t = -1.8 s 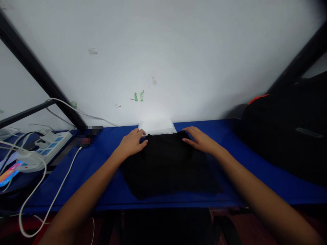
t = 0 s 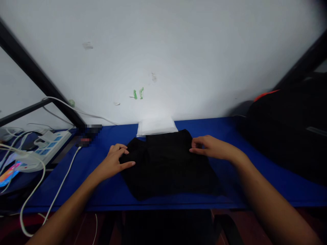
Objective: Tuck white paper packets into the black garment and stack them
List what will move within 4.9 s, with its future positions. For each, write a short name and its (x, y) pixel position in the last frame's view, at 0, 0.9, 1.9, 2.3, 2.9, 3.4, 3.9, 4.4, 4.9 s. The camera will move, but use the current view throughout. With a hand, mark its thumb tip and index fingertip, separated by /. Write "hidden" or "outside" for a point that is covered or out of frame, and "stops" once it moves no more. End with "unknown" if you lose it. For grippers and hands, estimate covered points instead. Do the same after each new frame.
white paper packet: (157, 126) (157, 126) (157, 126) (157, 126) (157, 126) (157, 126) (157, 126) (158, 126) (157, 133)
left hand: (133, 161)/(129, 156) (151, 157)/(154, 153) (157, 161)/(161, 155) (159, 160)/(161, 155) (168, 168)/(169, 157) (169, 164)/(168, 154) (171, 159)/(173, 154) (150, 132)/(153, 131) (156, 143)/(164, 137)
right hand: (189, 149)/(196, 152) (182, 162)/(176, 157) (180, 166)/(174, 155) (182, 163)/(174, 158) (182, 159)/(173, 154) (177, 163)/(167, 148) (180, 162)/(166, 145) (184, 160)/(174, 156) (183, 165)/(168, 154)

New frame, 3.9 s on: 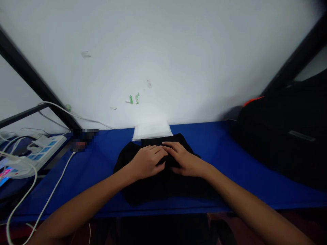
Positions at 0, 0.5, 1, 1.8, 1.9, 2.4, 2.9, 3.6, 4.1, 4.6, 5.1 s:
white paper packet: (152, 131) (153, 130) (152, 138) (156, 151) (159, 154) (161, 154) (165, 153) (167, 149) (163, 144) (163, 154) (189, 127)
left hand: (165, 163)/(167, 158) (146, 136)/(148, 136) (151, 147)/(159, 141) (156, 175)/(172, 155) (159, 181)/(177, 158) (158, 182)/(178, 161) (165, 178)/(175, 163) (158, 161)/(160, 166) (145, 148)/(146, 151) (155, 167)/(160, 165) (134, 198)/(136, 187)
right hand: (174, 167)/(161, 149) (178, 164)/(168, 160) (176, 169)/(161, 158) (169, 164)/(162, 156) (166, 166)/(160, 161) (164, 169)/(156, 160) (166, 163)/(161, 153) (163, 165)/(159, 165) (187, 137)/(183, 136) (180, 156)/(171, 149) (197, 131)/(187, 124)

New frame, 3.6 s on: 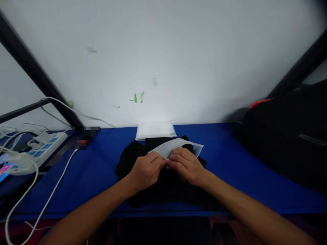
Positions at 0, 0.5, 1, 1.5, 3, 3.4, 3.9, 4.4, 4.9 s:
white paper packet: (173, 149) (170, 143) (170, 153) (193, 128) (190, 128) stops
left hand: (163, 162)/(165, 166) (151, 147)/(152, 151) (161, 167)/(168, 165) (138, 199)/(140, 187) (133, 159)/(136, 160) (139, 147)/(140, 146) (148, 144)/(150, 142) (138, 155)/(138, 149) (133, 148)/(134, 146)
right hand: (169, 166)/(165, 165) (193, 138)/(188, 136) (186, 157)/(176, 149) (201, 132)/(191, 125) unknown

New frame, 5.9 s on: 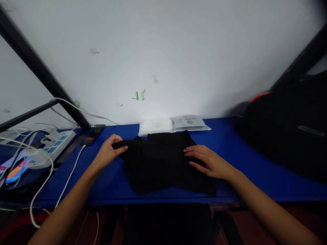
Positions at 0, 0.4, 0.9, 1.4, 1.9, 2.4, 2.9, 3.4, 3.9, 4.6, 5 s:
white paper packet: (156, 126) (156, 126) (156, 126) (156, 126) (156, 126) (156, 126) (156, 126) (157, 125) (160, 125) (151, 135) (148, 139)
left hand: (128, 147)/(122, 144) (132, 135)/(129, 130) (149, 149)/(148, 136) (148, 152)/(141, 152) (152, 157)/(154, 152) (159, 155)/(162, 150) (158, 132)/(159, 133) (153, 131)/(156, 131) (154, 141)/(161, 136) (151, 146)/(159, 144) (150, 151)/(161, 141)
right hand: (192, 163)/(185, 157) (191, 166)/(183, 160) (191, 166)/(183, 158) (185, 160)/(179, 143) (186, 160)/(182, 149) (185, 159)/(181, 147) (174, 148)/(166, 145) (177, 157)/(162, 145) (176, 151)/(163, 145) (175, 153)/(163, 145) (173, 153)/(164, 143)

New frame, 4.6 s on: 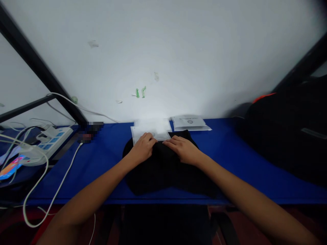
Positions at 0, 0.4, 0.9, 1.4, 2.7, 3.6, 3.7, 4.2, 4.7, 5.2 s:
white paper packet: (150, 133) (148, 138) (147, 141) (147, 141) (153, 138) (157, 133) (155, 133) (159, 131) (160, 132) (162, 134)
left hand: (150, 145)/(158, 143) (149, 150)/(160, 140) (151, 157)/(166, 137) (154, 161)/(164, 140) (154, 149)/(163, 138) (158, 151)/(170, 136) (159, 151)/(169, 137) (160, 144)/(169, 137) (154, 148)/(164, 133) (152, 148)/(165, 138)
right hand: (175, 153)/(162, 144) (173, 153)/(163, 142) (169, 150)/(159, 146) (168, 148)/(163, 144) (171, 145)/(166, 141) (168, 143)/(164, 138) (167, 144)/(162, 137) (167, 142)/(163, 135) (167, 143)/(163, 136) (172, 142)/(170, 140)

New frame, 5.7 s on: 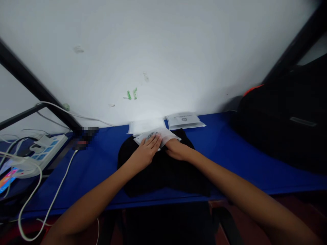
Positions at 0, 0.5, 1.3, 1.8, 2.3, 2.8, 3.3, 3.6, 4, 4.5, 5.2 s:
white paper packet: (157, 137) (157, 140) (156, 138) (154, 137) (150, 138) (151, 139) (157, 137) (154, 145) (173, 117) (179, 117) (178, 116)
left hand: (151, 150)/(162, 139) (153, 153)/(165, 142) (151, 149)/(158, 139) (152, 146)/(156, 146) (154, 147)/(156, 147) (151, 146)/(153, 148) (148, 146)/(151, 147) (153, 153)/(158, 155) (154, 153)/(157, 145) (138, 193)/(137, 185) (132, 182)/(135, 184)

